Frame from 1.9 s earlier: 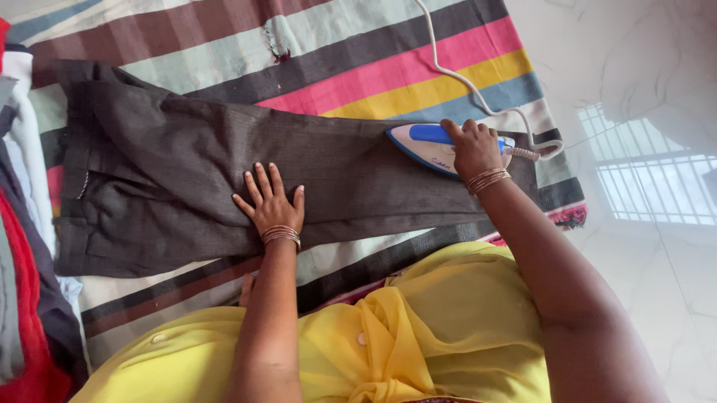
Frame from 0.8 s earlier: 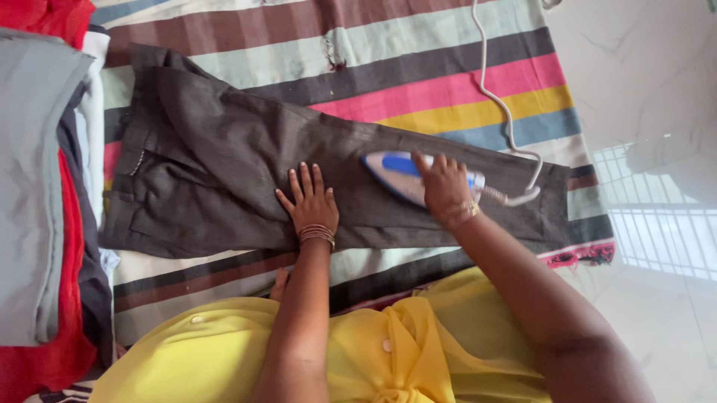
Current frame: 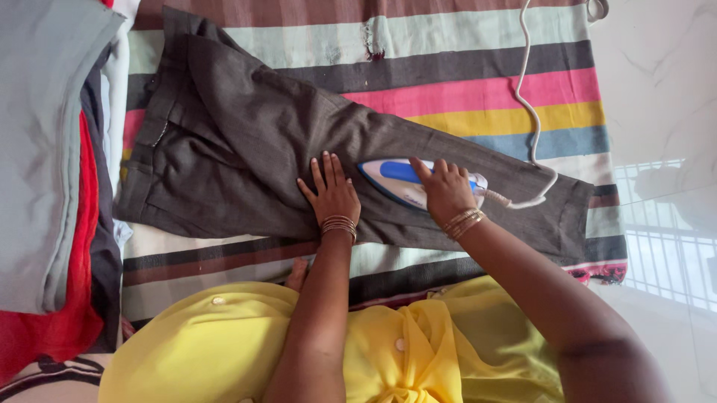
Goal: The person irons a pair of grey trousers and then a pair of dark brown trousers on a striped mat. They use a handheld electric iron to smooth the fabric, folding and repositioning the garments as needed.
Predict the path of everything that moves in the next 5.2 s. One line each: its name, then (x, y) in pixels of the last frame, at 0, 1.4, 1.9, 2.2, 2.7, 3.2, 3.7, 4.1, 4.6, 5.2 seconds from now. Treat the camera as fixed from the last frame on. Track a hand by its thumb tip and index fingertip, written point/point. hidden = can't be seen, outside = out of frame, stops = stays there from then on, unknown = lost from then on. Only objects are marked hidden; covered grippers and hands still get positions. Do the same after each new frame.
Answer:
blue and white electric iron: (419, 185) (438, 187) (539, 204) (467, 212) (555, 211) (541, 197) (485, 206) (538, 192) (462, 197) (429, 213)
left hand: (348, 181)/(331, 156) (343, 177)/(317, 155) (341, 175)/(314, 153) (342, 173)/(315, 150) (366, 176)/(344, 150) (402, 158)/(388, 126) (359, 171)/(329, 145) (357, 206)/(328, 183) stops
right hand: (427, 183)/(411, 155) (455, 190)/(442, 158) (548, 209)/(561, 182) (487, 215)/(477, 185) (565, 216)/(572, 190) (548, 203)/(559, 171) (494, 211)/(495, 176) (540, 195)/(566, 159) (471, 209)/(466, 172) (446, 212)/(421, 184)

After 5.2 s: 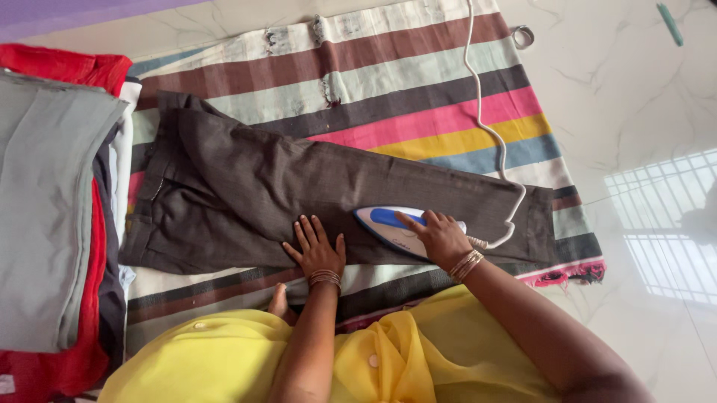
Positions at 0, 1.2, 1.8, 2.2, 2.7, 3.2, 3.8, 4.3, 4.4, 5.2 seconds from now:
blue and white electric iron: (409, 231) (410, 216) (451, 233) (510, 194) (449, 206) (430, 225) (476, 138) (501, 78) (492, 74) (468, 90)
right hand: (425, 228)/(397, 205) (426, 220)/(402, 193) (471, 240)/(454, 210) (524, 204)/(520, 169) (470, 211)/(452, 184) (450, 230)/(429, 204) (489, 142)/(485, 107) (504, 104)/(529, 80) (493, 105)/(516, 81) (467, 123)/(483, 102)

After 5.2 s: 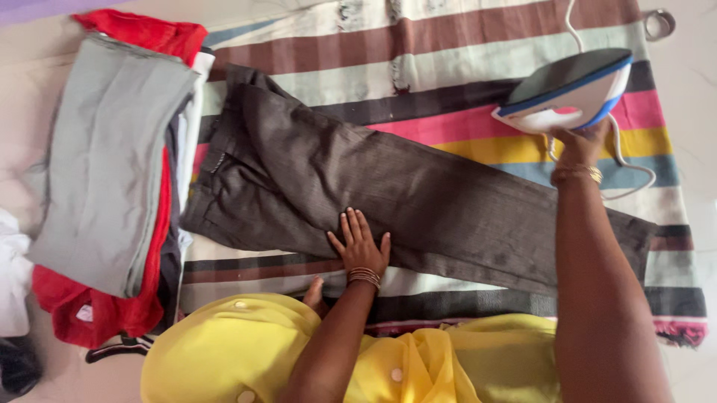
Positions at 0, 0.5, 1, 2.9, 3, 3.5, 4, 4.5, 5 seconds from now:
dark brown trousers: (387, 199) (379, 206) (375, 213) (388, 199) (383, 210) (410, 211) (408, 214) (410, 215) (394, 213)
left hand: (386, 234)/(355, 211) (387, 230)/(364, 209) (358, 149)/(367, 135) (211, 205)/(216, 195) (221, 217)/(225, 208) (258, 227)/(260, 201) (367, 207)/(368, 183) (380, 173)/(376, 150) (356, 150)/(346, 138)
right hand: (556, 136)/(583, 113) (535, 223)/(554, 198) (562, 241)/(576, 211) (681, 271)/(680, 258) (647, 280)/(641, 270) (665, 296)/(666, 292) (636, 263)/(650, 278) (652, 233)/(669, 230) (664, 233)/(688, 225)

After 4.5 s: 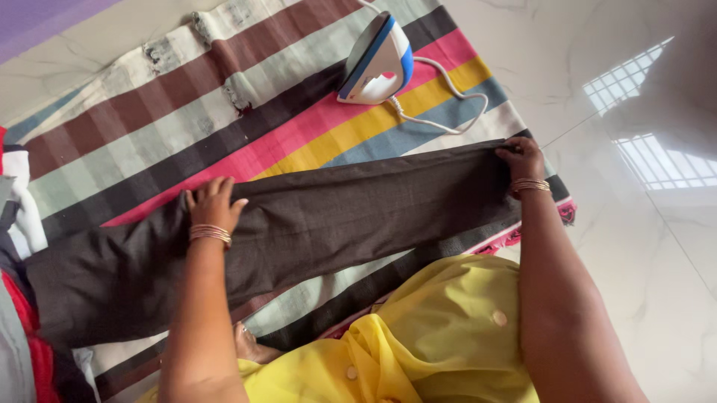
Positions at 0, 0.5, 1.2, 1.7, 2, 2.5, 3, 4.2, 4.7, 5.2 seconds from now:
blue and white electric iron: (378, 64) (378, 64) (378, 64) (378, 64) (378, 64) (382, 67) (409, 192) (450, 188) (478, 179) (484, 173)
dark brown trousers: (280, 232) (258, 239) (263, 246) (250, 241) (235, 247) stops
left hand: (247, 200)/(232, 179) (207, 189)/(190, 182) (229, 230)/(192, 216) (296, 235)/(267, 213) (296, 240)/(268, 218) stops
right hand: (495, 151)/(505, 143) (502, 148)/(514, 134) (474, 167)/(511, 146) (463, 200)/(477, 197) (424, 160)/(435, 138) (387, 73)/(400, 49) (410, 190)/(404, 163) (462, 188)/(450, 156) (493, 182)/(487, 150) (500, 175)/(499, 143)

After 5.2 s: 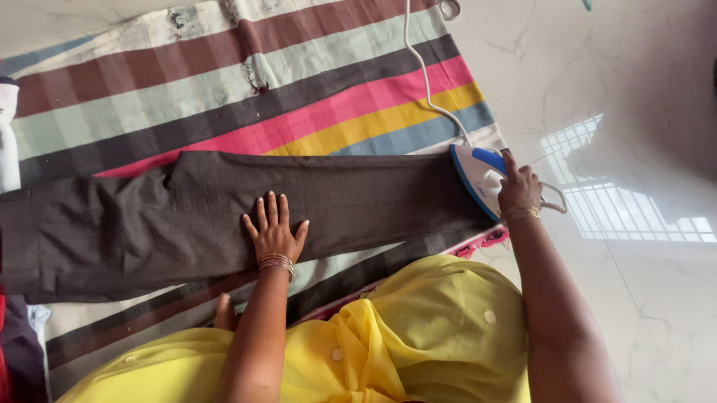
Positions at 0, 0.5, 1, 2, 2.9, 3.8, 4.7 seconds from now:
blue and white electric iron: (485, 180) (411, 199) (409, 182) (350, 199) (280, 231) (335, 188) (373, 210)
left hand: (305, 221)/(281, 195) (305, 222)/(279, 196) (304, 222)/(278, 195) (294, 224)/(273, 193) (195, 263)/(159, 201) (190, 261)/(151, 198) (281, 212)/(259, 180)
right hand: (500, 183)/(503, 154) (428, 200)/(407, 174) (417, 185)/(408, 156) (366, 200)/(338, 175) (293, 228)/(258, 209) (346, 191)/(326, 163) (392, 212)/(367, 190)

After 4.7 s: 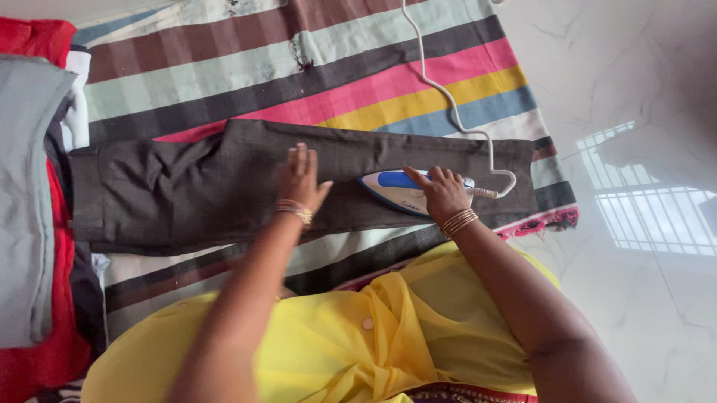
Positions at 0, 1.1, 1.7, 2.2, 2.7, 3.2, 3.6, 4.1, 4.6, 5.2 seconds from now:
blue and white electric iron: (413, 191) (507, 173) (447, 169) (428, 189) (469, 167) (436, 164) (439, 191) (494, 177) (419, 160) (462, 154)
left hand: (323, 189)/(306, 157) (352, 193)/(335, 164) stops
right hand: (433, 194)/(410, 171) (527, 178)/(521, 149) (476, 172)/(458, 144) (451, 190)/(433, 164) (490, 168)/(478, 143) (458, 168)/(442, 141) (462, 190)/(441, 164) (517, 181)/(507, 156) (437, 162)/(422, 137) (486, 156)/(472, 130)

